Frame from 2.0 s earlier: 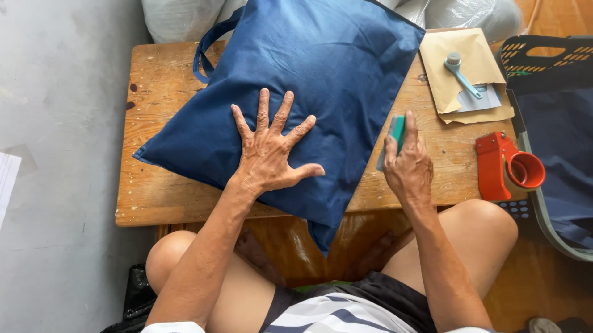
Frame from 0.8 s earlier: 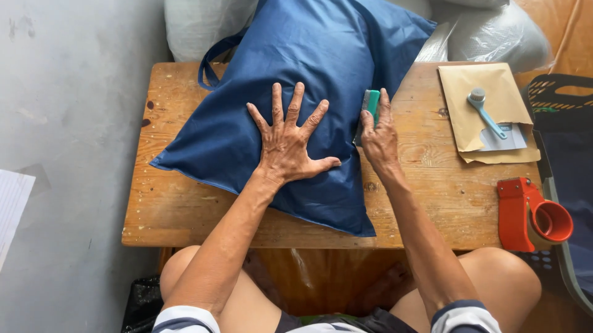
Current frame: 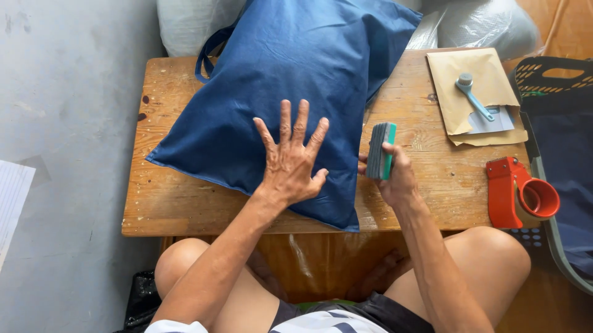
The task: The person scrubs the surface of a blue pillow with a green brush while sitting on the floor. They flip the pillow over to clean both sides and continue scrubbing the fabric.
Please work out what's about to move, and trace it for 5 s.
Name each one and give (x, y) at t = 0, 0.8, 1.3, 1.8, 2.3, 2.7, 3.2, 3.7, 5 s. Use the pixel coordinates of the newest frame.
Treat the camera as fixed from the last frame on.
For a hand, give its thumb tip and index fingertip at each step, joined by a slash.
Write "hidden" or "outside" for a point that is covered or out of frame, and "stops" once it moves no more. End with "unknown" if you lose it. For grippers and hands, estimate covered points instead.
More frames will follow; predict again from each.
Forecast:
blue fabric pillow with strap: (289, 93) (289, 88) (293, 93) (294, 98) (302, 100) (299, 102) (296, 100) (295, 102) (288, 105)
green scrub brush: (383, 151) (373, 91) (384, 102) (385, 109) (403, 97) (346, 132) (380, 114) (339, 190) (324, 224)
left hand: (326, 175)/(327, 122) (333, 229)/(343, 225) (328, 242)/(347, 239) (345, 247)/(357, 235) (328, 148)/(319, 99) (326, 151)/(321, 102) (324, 148)/(320, 101) (324, 146)/(322, 105) (317, 134)/(318, 110)
right hand: (387, 147)/(377, 141) (367, 108)/(376, 102) (359, 100)/(380, 112) (385, 125)/(393, 112) (377, 99)/(407, 90) (338, 137)/(355, 125) (370, 127)/(385, 106) (343, 192)/(328, 184) (329, 231)/(311, 218)

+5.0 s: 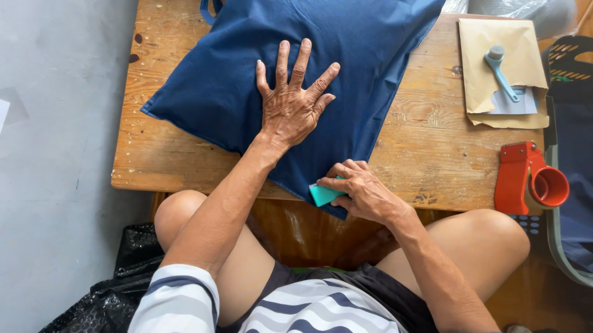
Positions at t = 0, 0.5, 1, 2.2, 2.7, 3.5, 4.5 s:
blue fabric pillow with strap: (304, 56) (301, 57) (304, 61) (320, 50) (325, 52) (333, 54) (342, 54)
green scrub brush: (328, 192) (336, 205) (337, 215) (360, 207) (381, 3) (341, 194) (397, 181)
left hand: (333, 94)/(338, 65) (334, 93)/(338, 64) (330, 95)/(333, 64) (322, 82)/(321, 50) (244, 69)/(226, 87) (241, 70)/(225, 92) (275, 86)/(254, 96)
right hand: (332, 200)/(315, 184) (341, 212)/(325, 196) (352, 214)/(324, 212) (362, 214)/(349, 194) (371, 19)/outside (330, 203)/(339, 173) (405, 192)/(406, 169)

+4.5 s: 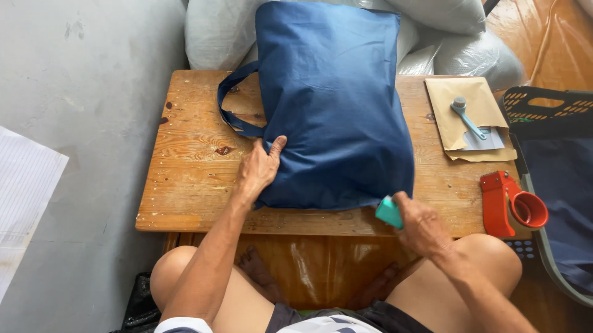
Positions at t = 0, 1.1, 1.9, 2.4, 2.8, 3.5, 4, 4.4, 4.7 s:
blue fabric pillow with strap: (334, 109) (330, 103) (327, 108) (326, 109) (328, 106) (319, 106) (321, 108) (325, 106) (326, 112)
green scrub brush: (392, 214) (372, 110) (360, 56) (322, 165) (315, 197) (300, 124) (293, 175) (290, 202) (298, 71)
left hand: (282, 135)/(263, 144) (333, 98)/(332, 89) (320, 93)/(318, 74) (313, 88)/(319, 83) (310, 89)/(319, 84) (266, 75)/(298, 75) (273, 82)/(302, 88) (285, 85)/(298, 86) (269, 128)/(251, 128)
right hand: (401, 223)/(399, 202) (373, 122)/(370, 96) (356, 66)/(360, 42) (320, 175)/(318, 155) (315, 206)/(307, 187) (303, 131)/(297, 110) (295, 179)/(288, 171) (292, 209)/(284, 189) (297, 87)/(298, 64)

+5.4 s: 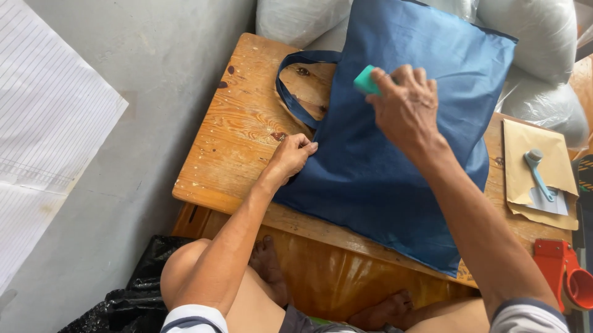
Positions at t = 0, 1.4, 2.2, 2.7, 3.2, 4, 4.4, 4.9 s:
blue fabric pillow with strap: (403, 134) (409, 132) (411, 125) (413, 120) (416, 121) (412, 120) (418, 118) (435, 115)
green scrub brush: (371, 81) (322, 138) (345, 95) (334, 153) (323, 143) (343, 168) (441, 132) (410, 183)
left hand: (316, 144)/(313, 150) (319, 155)/(318, 163) (330, 94)/(327, 104) (329, 92)/(330, 98) (334, 93)/(332, 98) (341, 90)/(336, 98) (407, 85)/(407, 66) (429, 107)/(435, 87)
right hand: (366, 103)/(373, 80) (333, 128)/(334, 125) (353, 113)/(347, 89) (338, 166)/(337, 148) (335, 151)/(328, 136) (346, 178)/(345, 158) (432, 147)/(450, 117) (409, 196)/(415, 175)

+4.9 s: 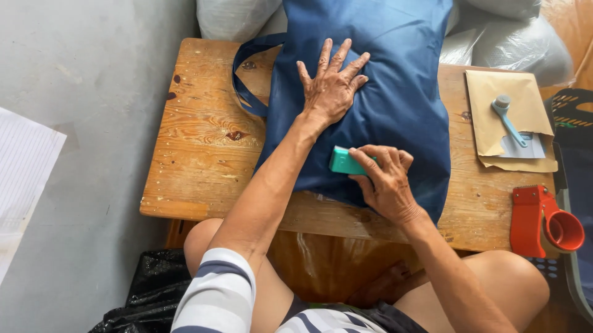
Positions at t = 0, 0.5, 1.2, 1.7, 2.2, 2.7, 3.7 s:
blue fabric pillow with strap: (366, 88) (365, 93) (367, 94) (369, 96) (374, 99) (364, 96) (359, 99)
green scrub brush: (350, 162) (316, 158) (385, 145) (386, 148) (388, 152) (376, 150) (310, 231)
left hand: (364, 80)/(368, 58) (377, 77)/(374, 47) (323, 190)/(319, 205) (325, 185)/(322, 191) (323, 185)/(326, 192) (322, 216)/(327, 219) (261, 206)/(256, 218)
right hand: (352, 174)/(352, 153) (311, 160)/(319, 141) (374, 154)/(395, 133) (376, 158)/(397, 136) (374, 161)/(397, 140) (361, 162)/(382, 140) (314, 238)/(306, 217)

